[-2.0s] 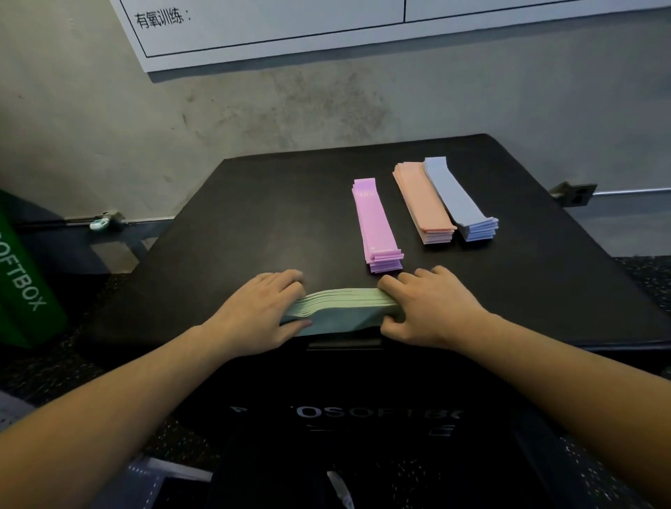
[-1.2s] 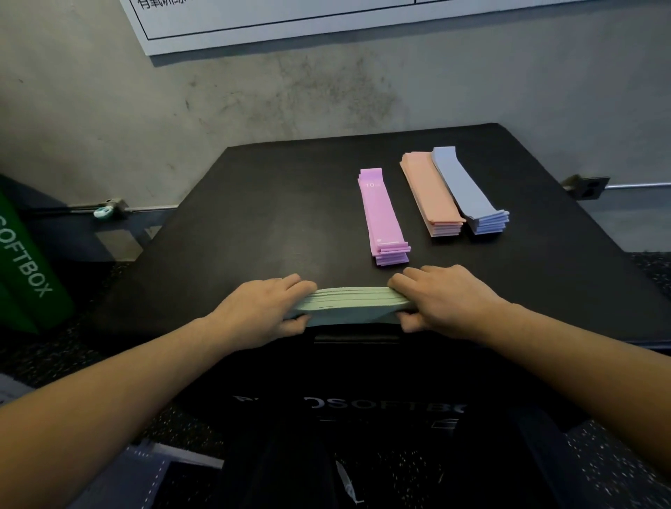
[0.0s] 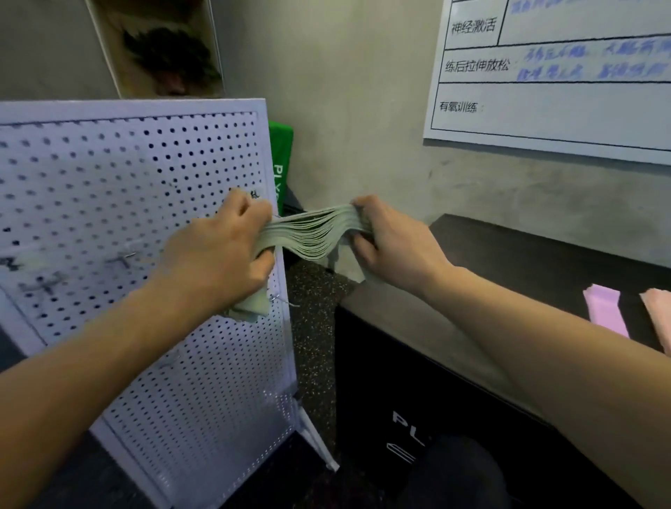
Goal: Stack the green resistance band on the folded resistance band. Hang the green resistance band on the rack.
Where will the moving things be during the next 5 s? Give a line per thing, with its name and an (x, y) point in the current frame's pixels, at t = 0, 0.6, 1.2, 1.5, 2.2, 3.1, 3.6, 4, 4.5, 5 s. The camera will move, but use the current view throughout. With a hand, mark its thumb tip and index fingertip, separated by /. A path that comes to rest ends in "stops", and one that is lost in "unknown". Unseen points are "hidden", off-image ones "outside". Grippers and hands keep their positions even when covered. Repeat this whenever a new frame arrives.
stack of green resistance bands: (311, 232) (253, 198) (254, 208) (253, 209) (254, 206) (259, 208) stops
stack of purple resistance bands: (608, 315) (608, 315) (608, 315) (608, 315) (608, 315) (608, 315) (608, 315) (608, 315) (609, 341) (610, 323)
left hand: (275, 247)/(261, 222) (222, 213)/(210, 190) (248, 239)/(232, 202) (236, 232)/(229, 202) (241, 231)/(243, 192) (391, 226)/(383, 211) (546, 303)/(539, 301) (601, 299)/(589, 285) (601, 298)/(603, 284) (575, 273)/(583, 269)
right hand: (350, 231)/(354, 203) (286, 204)/(282, 186) (279, 225)/(272, 190) (279, 223)/(271, 191) (278, 226)/(270, 190) (433, 254)/(426, 233) (616, 337)/(607, 336) (619, 370)/(615, 361) (621, 366)/(618, 355) (630, 359)/(617, 363)

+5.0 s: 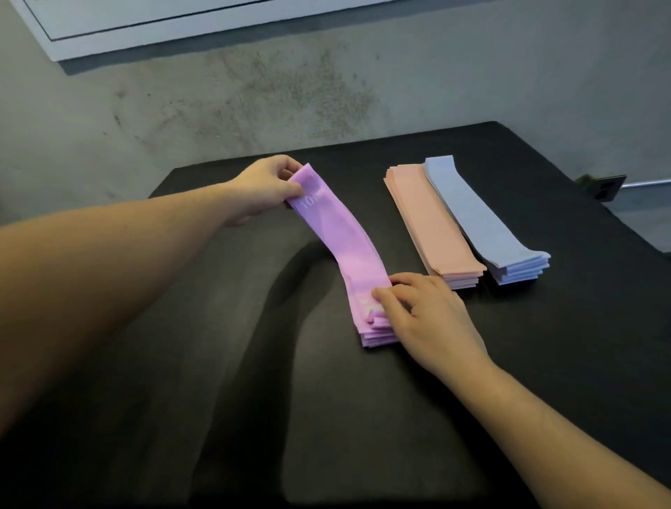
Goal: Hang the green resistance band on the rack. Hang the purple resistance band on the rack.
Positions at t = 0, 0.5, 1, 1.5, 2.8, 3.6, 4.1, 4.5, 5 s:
stack of purple resistance bands: (351, 247) (259, 295) (245, 378) (245, 378) outside hidden hidden hidden hidden
left hand: (297, 194)/(304, 183) (140, 289)/(146, 242) (125, 426)/(165, 383) (144, 431)/(168, 377) unknown
right hand: (379, 292)/(374, 298) (362, 319)/(350, 274) (339, 384)/(295, 321) (295, 389)/(310, 360) unknown

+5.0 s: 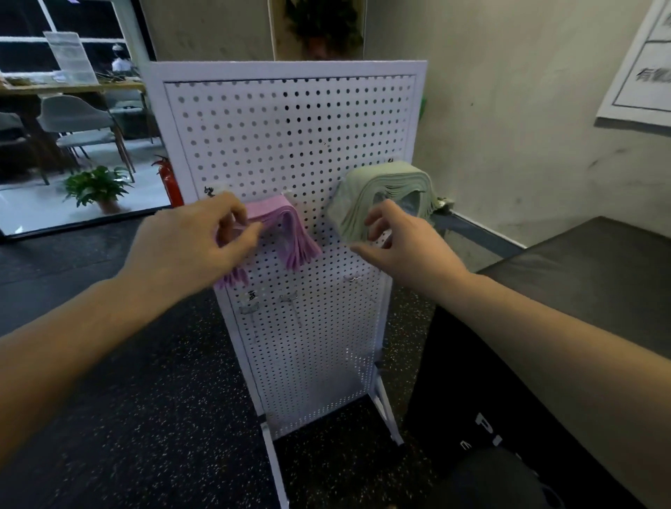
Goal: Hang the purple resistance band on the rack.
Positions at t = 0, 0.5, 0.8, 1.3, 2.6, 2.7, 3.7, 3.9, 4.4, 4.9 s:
left hand: (260, 226)/(242, 227) (619, 309)/(601, 307) outside outside outside outside outside outside outside outside
right hand: (348, 246)/(367, 226) outside outside outside outside outside outside outside outside outside

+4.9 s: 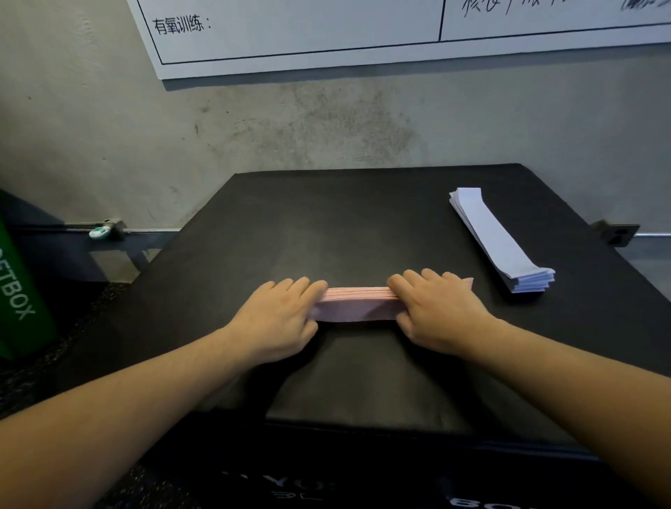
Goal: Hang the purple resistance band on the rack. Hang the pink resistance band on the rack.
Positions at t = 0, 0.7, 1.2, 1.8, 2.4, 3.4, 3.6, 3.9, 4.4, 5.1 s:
stack of peach-pink resistance bands: (358, 303) (339, 304) (142, 379) outside outside outside outside outside outside outside
left hand: (313, 316)/(320, 293) (287, 303)/(295, 295) outside unknown
right hand: (393, 307)/(390, 287) (385, 317)/(390, 299) (154, 386)/(169, 358) outside outside outside outside outside (218, 353)/(202, 344) (525, 259)/(535, 236)

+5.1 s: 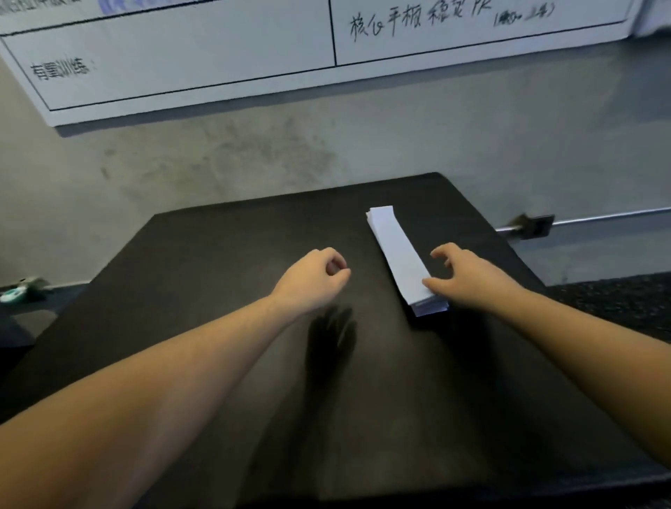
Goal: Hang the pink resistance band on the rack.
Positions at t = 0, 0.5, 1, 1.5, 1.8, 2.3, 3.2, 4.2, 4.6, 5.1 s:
stack of light blue resistance bands: (404, 260) (401, 264) (399, 261) (373, 248) (324, 291) (217, 400) (212, 419) (84, 451) outside hidden
left hand: (349, 269)/(346, 270) (385, 214)/(371, 201) (374, 217)/(378, 212) (319, 229)/(315, 209) (249, 286)/(245, 259) (108, 454)/(141, 398) (161, 437)/(174, 395) (24, 494)/(40, 446) unknown
right hand: (423, 281)/(433, 254) (417, 283)/(411, 267) (419, 283)/(411, 270) (409, 288)/(422, 259) (397, 301)/(388, 290) (317, 374)/(298, 361) (271, 409)/(259, 362) (160, 425)/(156, 398) outside unknown

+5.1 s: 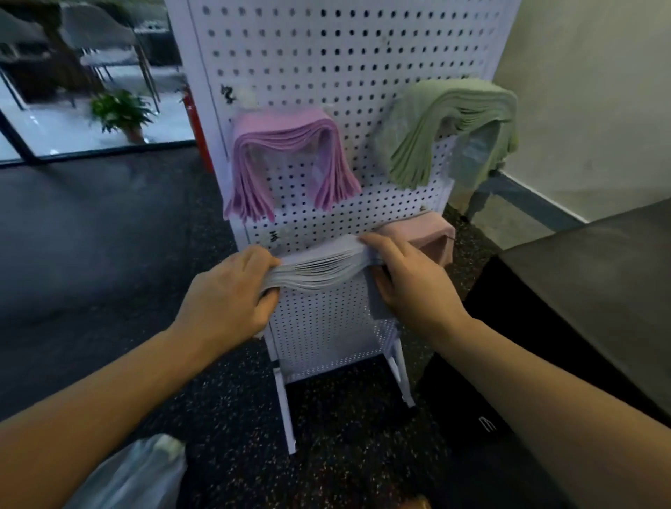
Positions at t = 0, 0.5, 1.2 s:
stack of light blue resistance bands: (320, 263) (295, 256) (295, 257)
left hand: (273, 296)/(271, 274) (260, 273)/(251, 260) (278, 285)/(263, 256)
right hand: (369, 266)/(362, 233) (339, 268)/(334, 242) (326, 277)/(325, 240)

